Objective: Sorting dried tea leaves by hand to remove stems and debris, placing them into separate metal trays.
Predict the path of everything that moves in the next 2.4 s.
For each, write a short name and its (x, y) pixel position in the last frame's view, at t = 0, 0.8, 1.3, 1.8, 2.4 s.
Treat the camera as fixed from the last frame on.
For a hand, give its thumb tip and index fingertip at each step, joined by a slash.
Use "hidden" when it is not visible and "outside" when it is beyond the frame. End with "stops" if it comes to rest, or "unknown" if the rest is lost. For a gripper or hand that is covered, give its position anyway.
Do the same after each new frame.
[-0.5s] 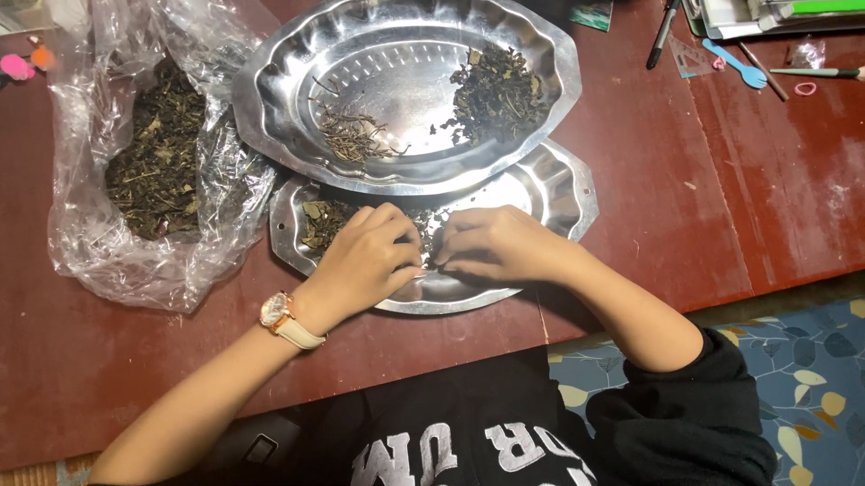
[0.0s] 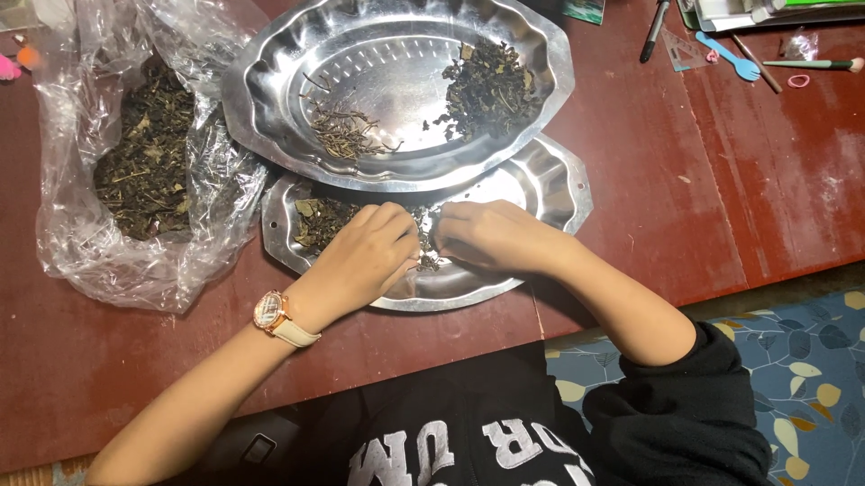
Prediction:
left hand: (409, 261)/(406, 252) (406, 255)/(401, 257) (405, 247)/(401, 252) (411, 252)/(404, 261) (419, 245)/(420, 234)
right hand: (445, 253)/(439, 239) (452, 256)/(442, 245) (451, 233)/(449, 232) (440, 250)/(435, 243) (444, 249)/(446, 240)

